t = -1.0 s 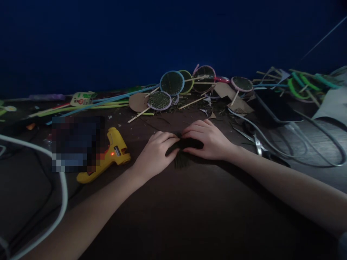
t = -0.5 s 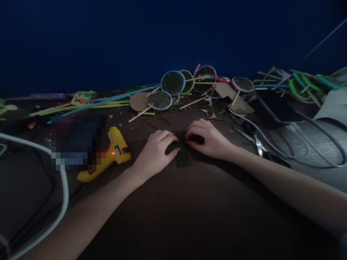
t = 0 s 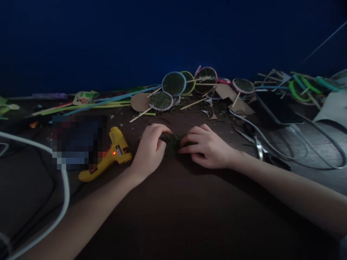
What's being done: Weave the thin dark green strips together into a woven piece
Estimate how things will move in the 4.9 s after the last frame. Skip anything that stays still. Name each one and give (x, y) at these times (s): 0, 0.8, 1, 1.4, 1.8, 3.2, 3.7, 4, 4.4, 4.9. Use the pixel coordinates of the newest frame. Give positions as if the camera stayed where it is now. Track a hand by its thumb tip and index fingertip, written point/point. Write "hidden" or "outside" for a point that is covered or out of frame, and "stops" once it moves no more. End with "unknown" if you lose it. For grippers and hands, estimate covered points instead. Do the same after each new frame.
left hand: (157, 142)/(170, 136) (174, 147)/(170, 143) (174, 147)/(170, 143) (174, 147)/(170, 143) (175, 147)/(170, 143) (179, 152)/(175, 142) (172, 147)/(171, 138) (173, 147)/(167, 140) (174, 148)/(169, 143) (174, 148)/(168, 144)
right hand: (191, 151)/(179, 154) (183, 147)/(182, 142) (183, 147)/(182, 142) (183, 147)/(182, 142) (183, 147)/(182, 142) (193, 140)/(185, 144) (190, 145)/(186, 149) (183, 147)/(180, 139) (186, 142)/(185, 142) (185, 143)/(183, 143)

